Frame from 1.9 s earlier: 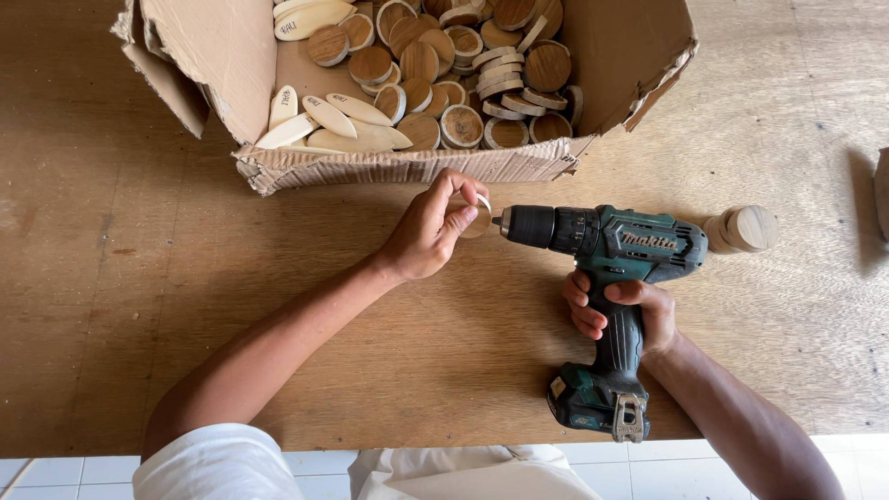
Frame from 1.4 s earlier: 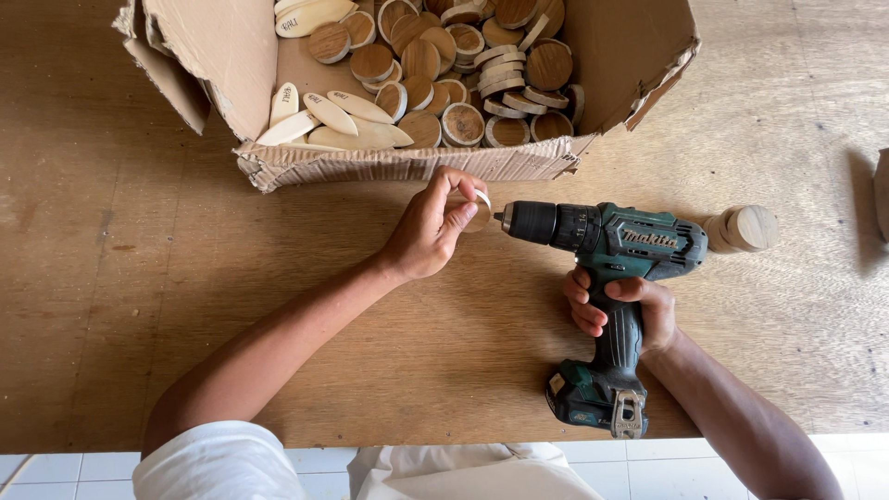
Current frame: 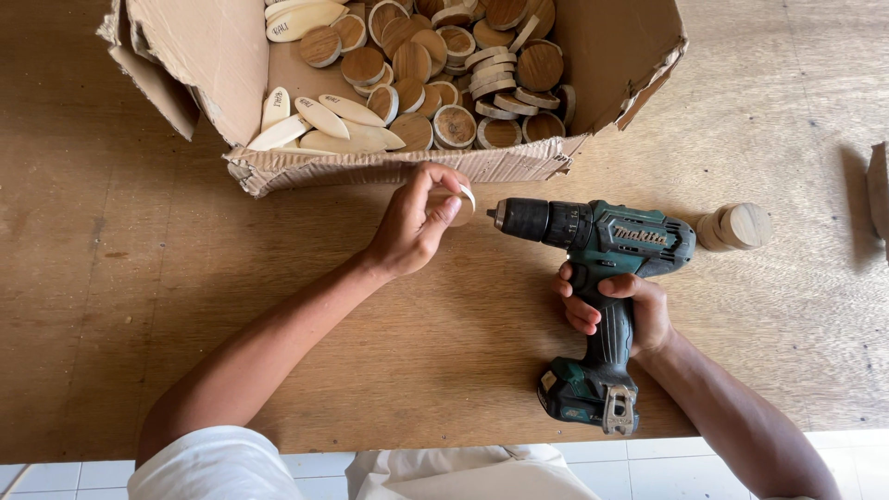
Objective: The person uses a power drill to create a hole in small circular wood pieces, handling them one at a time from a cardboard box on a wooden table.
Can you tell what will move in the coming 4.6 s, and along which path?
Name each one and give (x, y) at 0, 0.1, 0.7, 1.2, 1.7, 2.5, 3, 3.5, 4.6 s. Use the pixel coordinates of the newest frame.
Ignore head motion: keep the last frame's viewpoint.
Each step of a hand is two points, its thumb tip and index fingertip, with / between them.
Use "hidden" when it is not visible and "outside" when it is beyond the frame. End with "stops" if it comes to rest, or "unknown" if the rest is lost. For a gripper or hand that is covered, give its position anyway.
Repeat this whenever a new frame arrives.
green Makita cordless drill: (606, 260) (606, 257) (611, 272) (607, 287) (607, 300) (589, 320) (617, 265) (597, 314) (583, 301)
round wooden disc: (457, 206) (451, 202) (596, 221) (825, 225) (801, 245) (777, 228) (763, 218) stops
left hand: (455, 197)/(456, 193) (451, 193)/(452, 185) (595, 218)/(626, 200) (800, 217)/(835, 207) (757, 239)/(820, 224) (729, 235)/(782, 229) (788, 209)/(861, 155) (712, 281)/(740, 281) (772, 237)/(795, 215)
right hand: (612, 291)/(567, 274) (610, 289)/(565, 266) (602, 284)/(560, 267) (595, 288)/(562, 261) (593, 288)/(569, 273) (575, 300)/(550, 271) (609, 284)/(567, 271) (596, 293)/(559, 271) (599, 281)/(575, 276)

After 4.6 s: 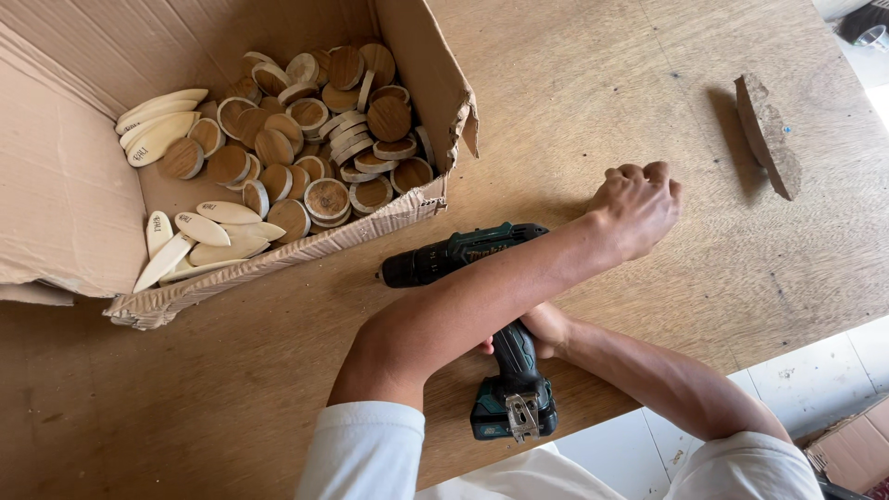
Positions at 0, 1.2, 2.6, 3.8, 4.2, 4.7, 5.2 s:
green Makita cordless drill: (503, 319) (484, 287) (481, 287) (498, 301) stops
surfboard-shaped wooden piece: (228, 212) hidden (279, 227) (346, 293) (352, 298) stops
left hand: (645, 216)/(661, 189) (314, 67)/(317, 40) (282, 241)/(257, 206) (341, 303)/(345, 299) (349, 304)/(353, 296) stops
right hand: (509, 298)/(492, 296) (483, 318)/(451, 312) (484, 317)/(449, 306) (514, 331)/(469, 321) stops

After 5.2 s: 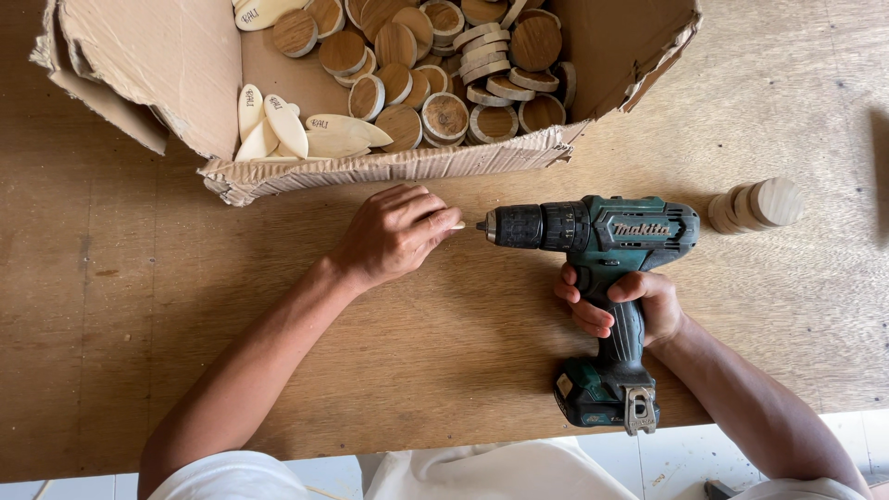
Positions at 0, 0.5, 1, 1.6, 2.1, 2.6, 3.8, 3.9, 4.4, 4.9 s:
surfboard-shaped wooden piece: (450, 225) (451, 225) (450, 224) (431, 231) (437, 227) (436, 227) (436, 227) (436, 227) (436, 228) (412, 215)
left hand: (457, 224)/(462, 214) (454, 221)/(457, 214) (451, 223)/(454, 216) (434, 238)/(465, 221) (444, 230)/(468, 224) (442, 230)/(466, 226) (442, 231)/(466, 226) (442, 229)/(466, 225) (440, 229)/(459, 227) (423, 216)/(443, 214)
right hand: (625, 298)/(573, 280) (622, 299)/(576, 281) (624, 299)/(575, 280) (631, 302)/(579, 276) (629, 303)/(577, 281) (629, 302)/(575, 281) (626, 301)/(576, 281) (627, 300)/(575, 279) (621, 295)/(576, 280) (630, 286)/(584, 264)

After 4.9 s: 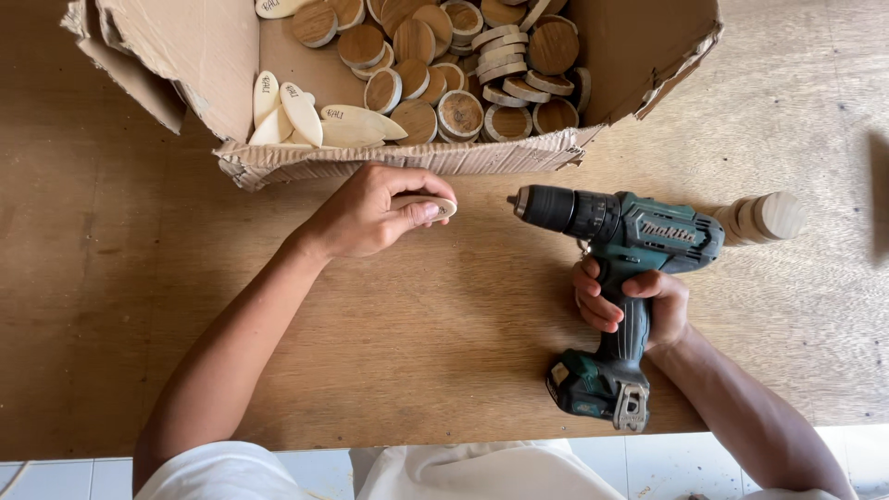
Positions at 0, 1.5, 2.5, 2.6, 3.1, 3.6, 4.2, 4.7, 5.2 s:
surfboard-shaped wooden piece: (428, 207) (465, 218) stops
left hand: (439, 209)/(459, 208) (472, 218)/(469, 214) stops

